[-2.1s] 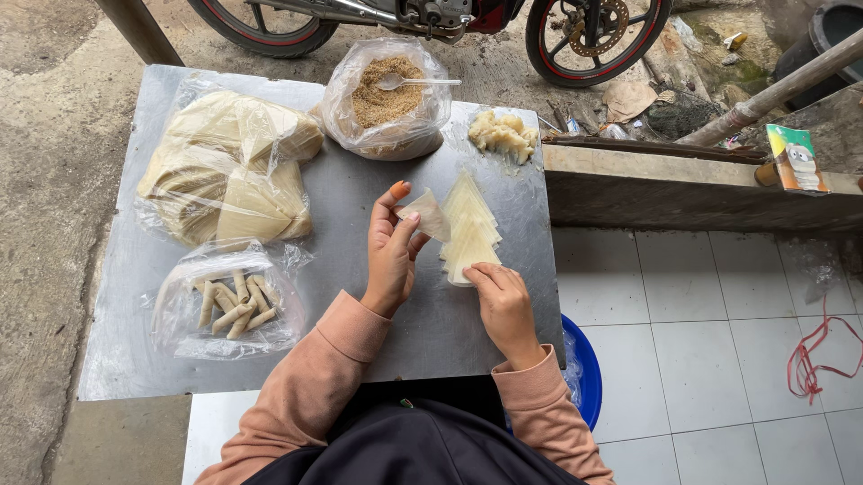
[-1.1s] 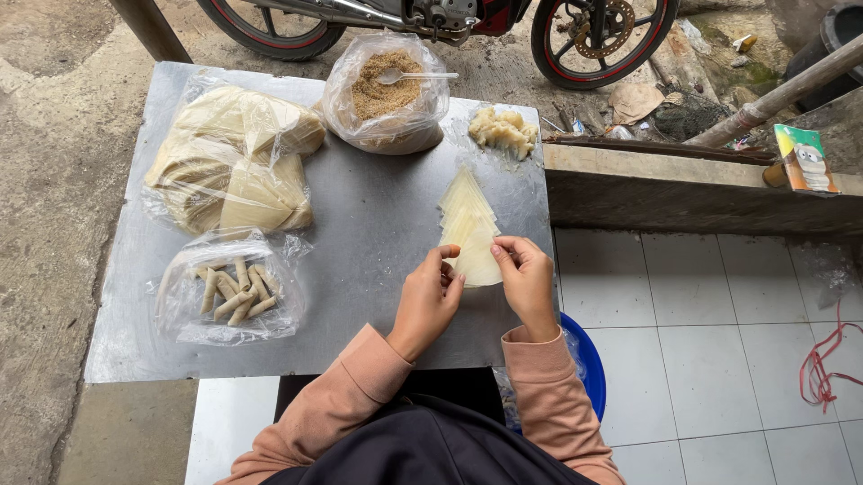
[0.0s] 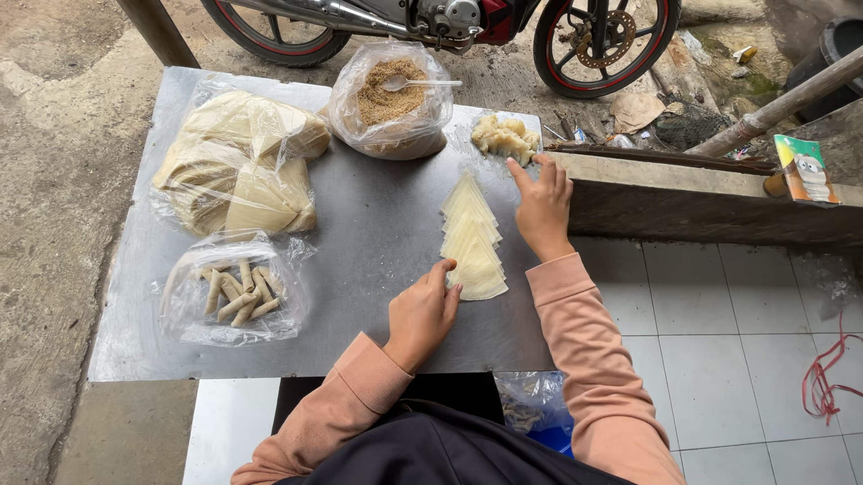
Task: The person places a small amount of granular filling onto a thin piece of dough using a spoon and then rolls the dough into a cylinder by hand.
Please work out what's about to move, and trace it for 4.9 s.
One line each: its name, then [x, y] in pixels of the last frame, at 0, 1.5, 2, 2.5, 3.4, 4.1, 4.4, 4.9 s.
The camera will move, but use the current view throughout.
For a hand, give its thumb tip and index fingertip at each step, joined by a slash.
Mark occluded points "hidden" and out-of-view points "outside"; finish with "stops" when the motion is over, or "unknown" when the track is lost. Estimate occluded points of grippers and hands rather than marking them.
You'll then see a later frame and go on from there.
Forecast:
left hand: [458, 285]/[450, 263] [490, 265]/[450, 215] [487, 262]/[447, 214] stops
right hand: [533, 190]/[512, 163] [517, 257]/[480, 244] [518, 239]/[488, 228] [499, 252]/[470, 244] [505, 189]/[465, 193] [525, 152]/[497, 134] [521, 161]/[495, 146] [522, 217]/[489, 206]

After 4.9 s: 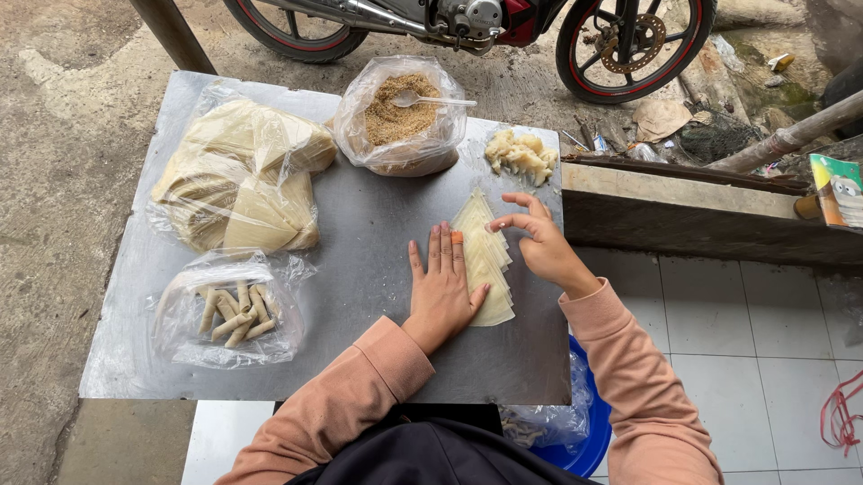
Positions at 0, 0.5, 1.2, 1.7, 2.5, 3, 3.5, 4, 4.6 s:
left hand: [487, 283]/[452, 234] [488, 282]/[452, 233] [489, 282]/[453, 231] [490, 280]/[455, 231] [490, 280]/[454, 231] [485, 285]/[453, 230] [460, 315]/[445, 232] [460, 313]/[444, 230] [471, 325]/[454, 268]
right hand: [529, 244]/[494, 231] [525, 256]/[495, 244] [512, 253]/[475, 252] [512, 206]/[474, 208] [517, 198]/[485, 180] [538, 262]/[505, 261] [518, 332]/[473, 299] [539, 336]/[493, 302] [489, 140]/[511, 111]

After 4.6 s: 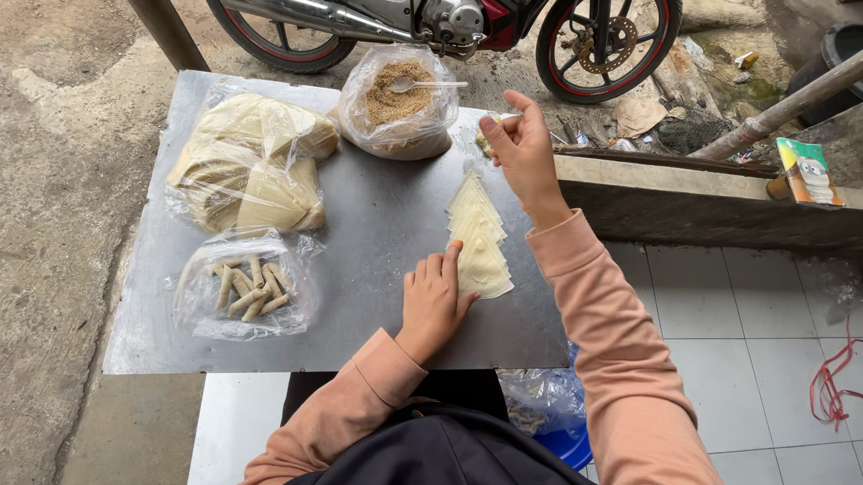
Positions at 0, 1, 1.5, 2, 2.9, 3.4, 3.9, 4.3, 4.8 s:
clear plastic spoon: [425, 84] [424, 83] [462, 91] [514, 258] [508, 280] [537, 265] [441, 73] hidden hidden
left hand: [474, 296]/[457, 242] [452, 293]/[464, 257] [460, 288]/[456, 254] [459, 290]/[451, 252] [462, 286]/[451, 250] [458, 283]/[451, 249] [466, 287]/[454, 250] stops
right hand: [484, 119]/[502, 95] [450, 63]/[438, 77] [504, 78]/[491, 86] [551, 246]/[539, 251] [545, 277]/[534, 278] [572, 262]/[558, 263] [471, 56]/[455, 68] [424, 85]/[443, 28] [507, 289]/[518, 284]

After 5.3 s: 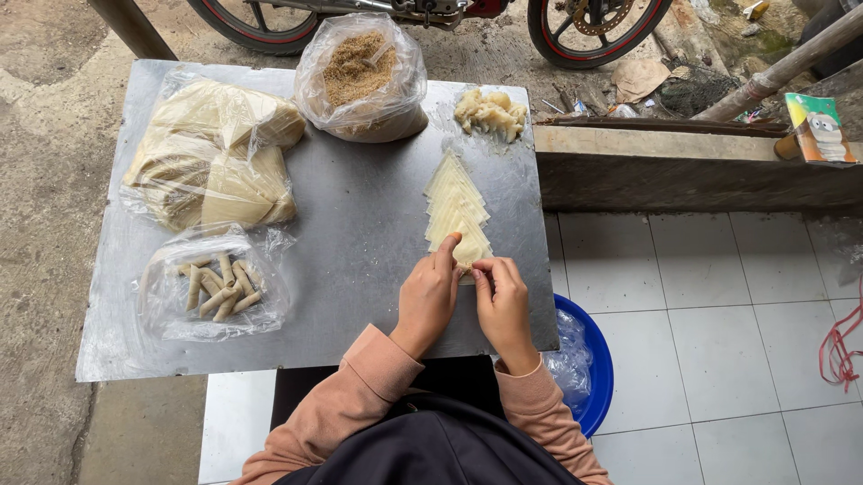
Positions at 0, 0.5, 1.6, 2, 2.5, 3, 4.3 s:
thin triangular dough wrapper: [468, 263] [465, 264] [463, 256] [463, 260] [460, 255] [461, 250] [463, 245]
left hand: [459, 269]/[455, 233] [450, 274]/[459, 236] [457, 257]/[460, 229] [459, 264]/[458, 241] [451, 255]/[453, 237] [455, 253]/[449, 240] [453, 244]/[453, 222]
right hand: [476, 270]/[476, 264] [476, 279]/[466, 265] [469, 260]/[475, 253] [470, 264]/[474, 263] [467, 256]/[470, 250] [466, 252]/[472, 248] [466, 243]/[475, 241]

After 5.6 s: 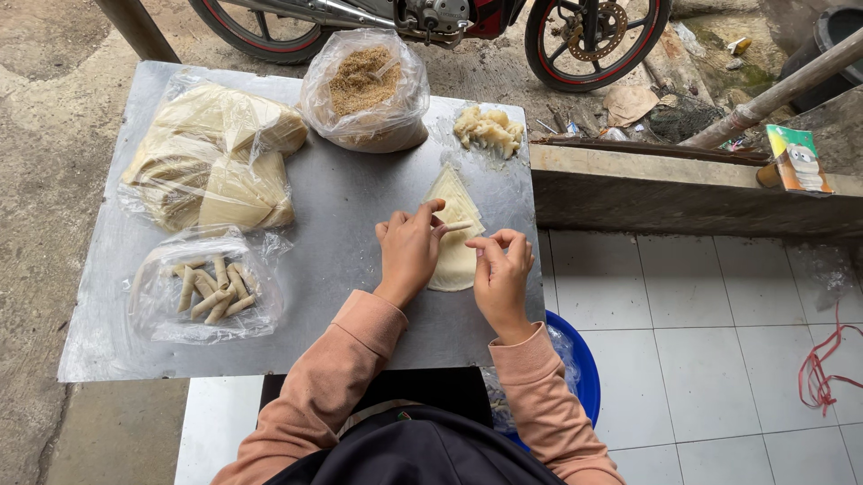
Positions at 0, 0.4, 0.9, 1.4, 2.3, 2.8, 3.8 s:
thin triangular dough wrapper: [456, 226] [439, 232] [194, 306] [212, 302] stops
thin triangular dough wrapper: [454, 265] [454, 265] [454, 265] [451, 262] [460, 257] [477, 206] [375, 259]
left hand: [443, 230]/[441, 206] [422, 235]/[409, 208] [188, 303]/[148, 287] [336, 290]/[316, 258] [437, 261]/[427, 233] [427, 266]/[415, 235] [358, 276]/[336, 237]
right hand: [478, 249]/[469, 244] [467, 261]/[457, 242] [437, 297]/[440, 286] [447, 284]/[451, 282] [470, 259]/[468, 254] [481, 197]/[481, 188] [406, 46]/[404, 61]

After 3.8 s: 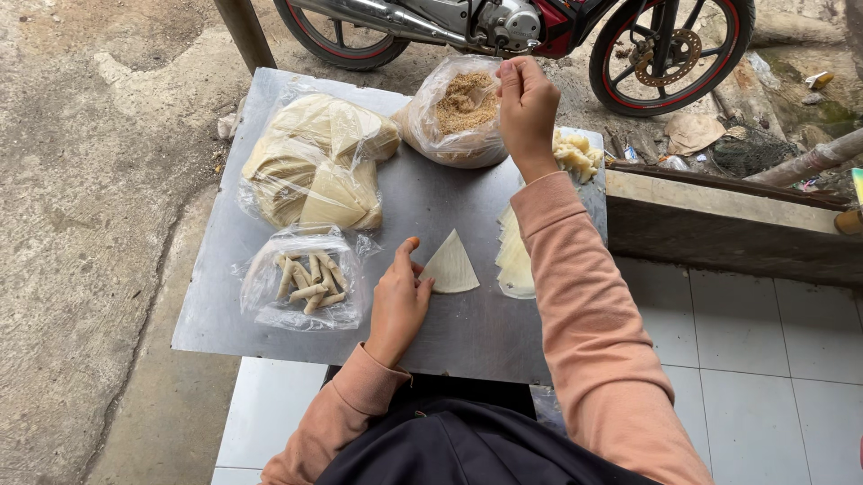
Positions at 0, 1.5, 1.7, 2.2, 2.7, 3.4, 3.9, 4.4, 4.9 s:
clear plastic spoon: [487, 89] [470, 263] [467, 265] [501, 251] hidden hidden hidden hidden hidden
thin triangular dough wrapper: [450, 267] [450, 267] [450, 267] [450, 267] [454, 265] [448, 259] [449, 255] [448, 253] [445, 249]
left hand: [430, 279]/[412, 240] [426, 277]/[413, 243] [426, 275]/[412, 243] [430, 273]/[416, 242] [441, 277]/[430, 242] [443, 271]/[435, 236] [443, 273]/[438, 237] [440, 274]/[444, 253] [449, 264]/[434, 230]
right hand: [501, 64]/[495, 78] [501, 254]/[489, 255] [494, 266]/[485, 263] [534, 249]/[524, 248] [500, 145]/[540, 108] [464, 270]/[467, 268] [452, 280]/[450, 272] [449, 294]/[451, 277] [450, 267]/[460, 258]

